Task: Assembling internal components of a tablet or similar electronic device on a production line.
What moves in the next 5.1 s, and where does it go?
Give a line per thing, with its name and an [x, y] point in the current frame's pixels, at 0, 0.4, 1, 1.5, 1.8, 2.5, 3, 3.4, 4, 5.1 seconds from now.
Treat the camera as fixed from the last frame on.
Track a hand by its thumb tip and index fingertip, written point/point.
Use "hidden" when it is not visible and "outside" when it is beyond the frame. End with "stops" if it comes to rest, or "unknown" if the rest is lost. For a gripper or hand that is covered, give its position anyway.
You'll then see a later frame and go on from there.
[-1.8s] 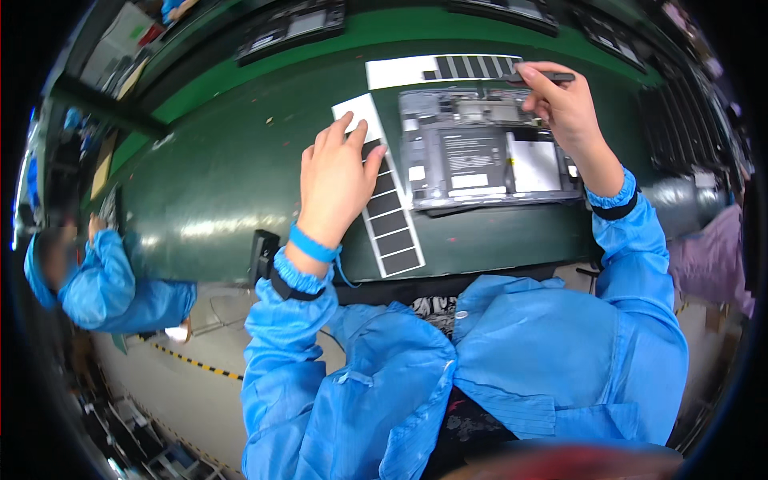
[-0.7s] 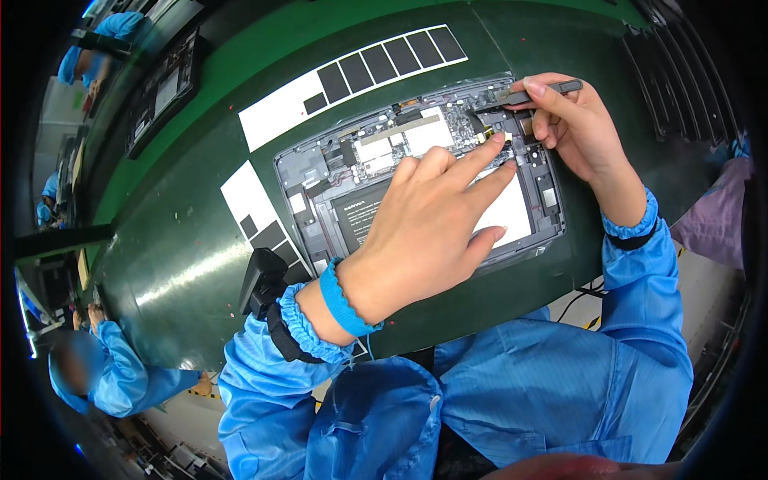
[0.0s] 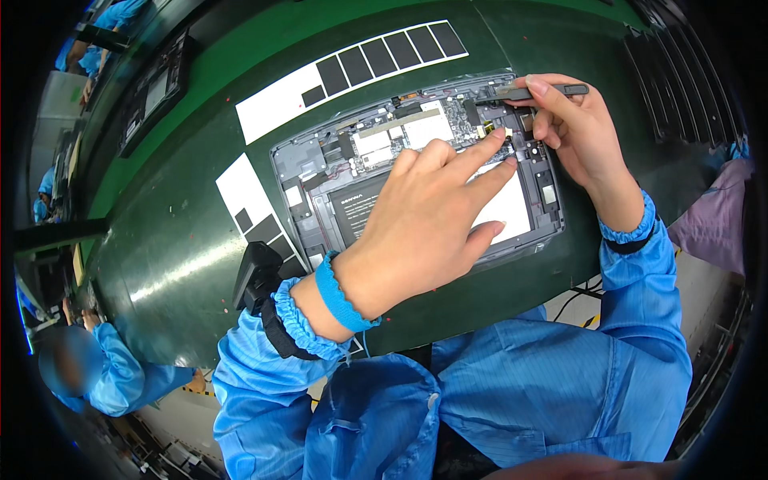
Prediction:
black tweezers: [536, 92] [536, 94] [579, 69] [596, 121] [609, 139] [553, 87] [451, 26] [568, 134] [370, 35] [379, 21]
open tablet chassis with battery: [418, 182] [418, 182] [418, 182] [421, 123] [458, 88] [177, 72] [149, 99] [119, 137] stops
open tablet chassis with battery: [154, 90] [154, 90] [154, 90] [154, 90] [151, 104] [61, 185] [156, 168] [444, 177] [437, 213] [437, 213]
black adhesive strip: hidden hidden hidden hidden hidden hidden hidden [299, 100] [299, 100] [298, 83]
left hand: [490, 225]/[509, 167] [490, 221]/[508, 160] [441, 187]/[421, 101] [269, 185]/[276, 116] [150, 102]/[147, 104] [55, 224]/[64, 207] [254, 254]/[165, 212] [440, 443]/[442, 418] [345, 123]/[327, 92] [356, 119]/[339, 92]
right hand: [536, 83]/[517, 84] [537, 84]/[519, 83] [566, 57]/[543, 56] [572, 122]/[576, 74] [593, 134]/[591, 95] [211, 28]/[222, 11] [383, 10]/[389, 5] [552, 139]/[558, 99] [342, 37]/[353, 42] [357, 28]/[354, 27]

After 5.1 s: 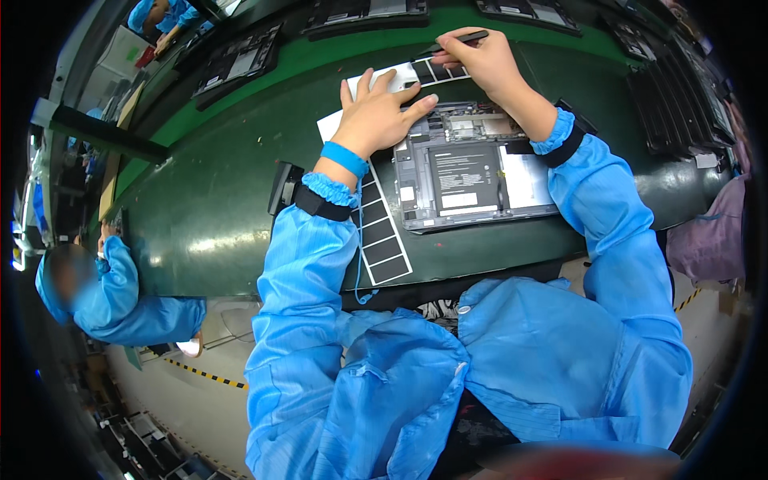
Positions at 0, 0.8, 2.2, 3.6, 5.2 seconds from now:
black tweezers: [454, 42] [532, 95] [527, 96] [354, 106] [492, 102]
black adhesive strip: [404, 64] [486, 104] [486, 105] hidden hidden
black adhesive patch: hidden hidden hidden [326, 147] [441, 121]
left hand: [429, 103]/[415, 87] [470, 110]/[454, 112] [471, 106]/[448, 114] [355, 163]/[326, 138] [439, 164]/[443, 147]
right hand: [441, 43]/[437, 43] [523, 92]/[515, 92] [518, 92]/[514, 91] [342, 112]/[350, 107] [482, 94]/[476, 95]

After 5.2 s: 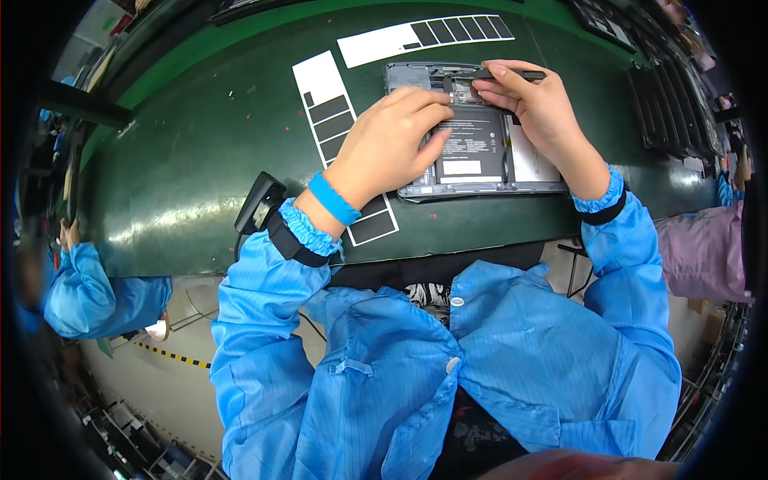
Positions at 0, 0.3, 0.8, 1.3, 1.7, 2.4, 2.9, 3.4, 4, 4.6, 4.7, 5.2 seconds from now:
black tweezers: [504, 74] [502, 75] [507, 67] [365, 43] [337, 62] [561, 68] [575, 87] [563, 91] [568, 94] [560, 92] [560, 91] [595, 82]
black adhesive patch: [308, 100] [308, 100] [308, 100] [308, 100] [304, 101] [520, 76] [538, 83] [527, 91] [536, 93] [532, 89] [534, 88] hidden
left hand: [442, 132]/[449, 113] [446, 137]/[458, 108] [443, 128]/[456, 94] [326, 103]/[303, 82] [329, 109]/[305, 84] [446, 114]/[440, 88] [521, 172]/[544, 137] [516, 174]/[542, 145] [521, 178]/[548, 144] [523, 172]/[543, 135] [526, 170]/[544, 132] [530, 151]/[540, 96]
right hand: [497, 65]/[486, 65] [494, 64]/[485, 65] [502, 58]/[487, 55] [350, 40]/[358, 38] [327, 63]/[336, 60] [554, 61]/[543, 56] [573, 80]/[560, 76] [565, 83]/[553, 85] [569, 88]/[554, 87] [561, 84]/[550, 85] [561, 85]/[550, 85] [585, 72]/[573, 67]

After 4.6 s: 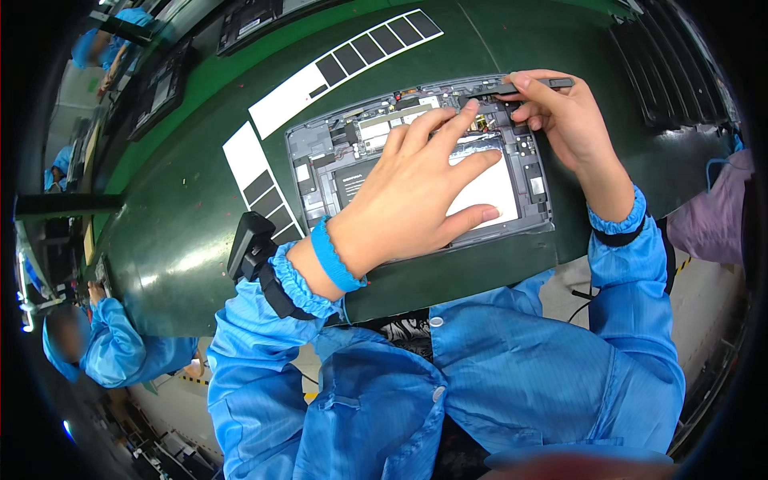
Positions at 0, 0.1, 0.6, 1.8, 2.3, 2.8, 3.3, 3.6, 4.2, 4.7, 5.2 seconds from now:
black tweezers: [522, 86] [522, 86] [570, 59] [644, 117] [637, 122] [628, 97] [584, 90] [546, 87] [440, 94] [475, 107] [486, 89]
open tablet chassis with battery: [420, 170] [420, 170] [420, 170] [490, 78] [480, 87] [452, 76] [153, 78] [109, 161] stops
open tablet chassis with battery: [160, 90] [160, 90] [160, 90] [162, 82] [156, 88] [145, 86] [77, 254] [130, 316] [198, 197] [171, 233] [171, 233]
open tablet chassis with battery: [266, 19] [266, 19] [266, 19] [266, 19] [266, 19] [266, 19] [266, 19] [266, 19] [266, 19] [266, 19] [212, 41]
left hand: [478, 211]/[499, 159] [483, 207]/[500, 154] [475, 192]/[476, 114] [177, 97]/[177, 95] [173, 87]/[174, 84] [149, 75]/[152, 71] [86, 298]/[85, 266] [155, 356]/[144, 321] [160, 279]/[178, 246] [136, 179]/[132, 185] [184, 82]/[174, 98]
right hand: [520, 77]/[508, 80] [519, 78]/[508, 79] [552, 50]/[537, 45] [630, 116]/[629, 84] [617, 117]/[623, 88] [609, 91]/[611, 61] [176, 51]/[190, 32] [148, 93]/[156, 95] [440, 75]/[410, 92] [464, 121]/[456, 115] [481, 100]/[469, 87]

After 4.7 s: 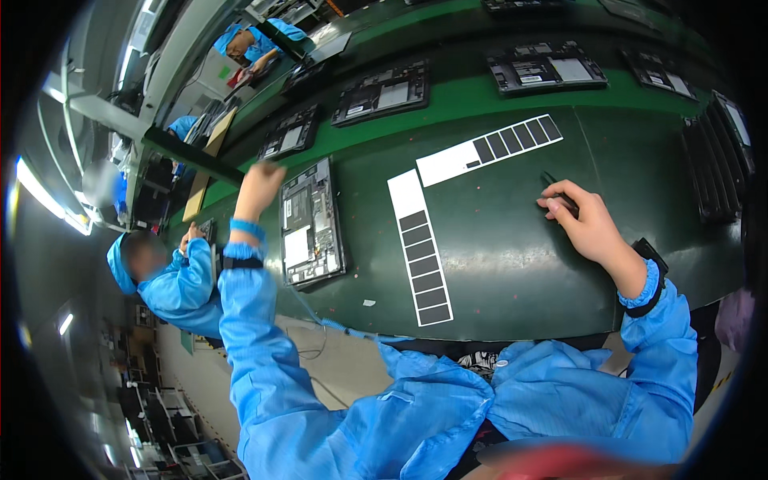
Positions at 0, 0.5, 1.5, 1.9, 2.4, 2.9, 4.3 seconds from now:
black tweezers: [559, 192] [568, 179] [620, 219] [529, 141] [505, 136] [506, 136] [563, 171]
open tablet chassis with battery: [382, 94] [376, 97] [525, 234] [521, 240] stops
black adhesive strip: [473, 163] [473, 163] [473, 163] [473, 163] [473, 163] [467, 159] [521, 185]
left hand: [287, 175]/[279, 179] [339, 116]/[325, 125] [473, 270]/[442, 238] [467, 183]/[456, 161] [473, 185]/[458, 158] [476, 184]/[462, 157] [514, 184]/[503, 192]
right hand: [551, 201]/[547, 196] [564, 187]/[557, 177] [602, 225]/[607, 196] [519, 136]/[511, 135] [494, 134]/[497, 135] [500, 129]/[496, 127] [558, 168]/[553, 165]

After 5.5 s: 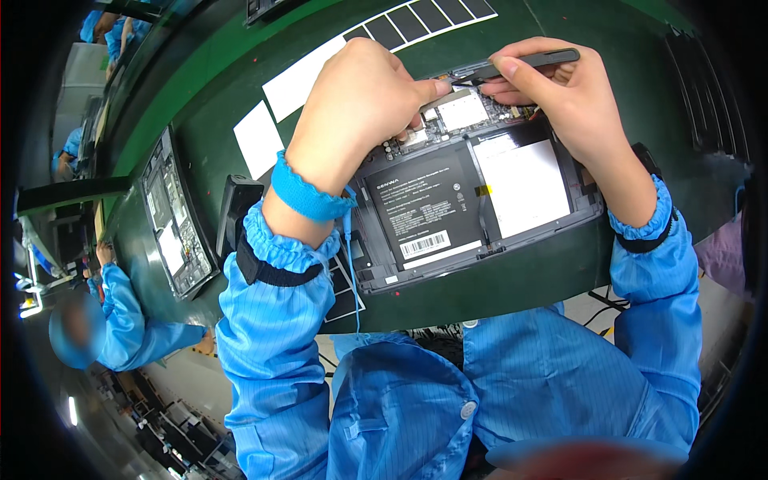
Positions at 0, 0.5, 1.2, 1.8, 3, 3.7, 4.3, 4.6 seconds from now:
black tweezers: [518, 65] [533, 50] [308, 113] [304, 115] [432, 51] [439, 84] [442, 81] [444, 68]
black adhesive patch: hidden hidden [287, 162] [286, 163] [369, 99] [384, 134] [390, 122] hidden
left hand: [440, 92]/[405, 106] [315, 129]/[308, 131] [316, 184]/[280, 153] [314, 184]/[280, 153] [314, 188]/[287, 145] [380, 206]/[392, 180] [428, 238]/[407, 163] [441, 225]/[410, 152]
right hand: [504, 63]/[493, 59] [526, 36]/[506, 35] [291, 118]/[304, 107] [289, 123]/[300, 113] [414, 46]/[409, 43] [426, 80]/[421, 82] [435, 71]/[428, 73] [435, 54]/[424, 53]

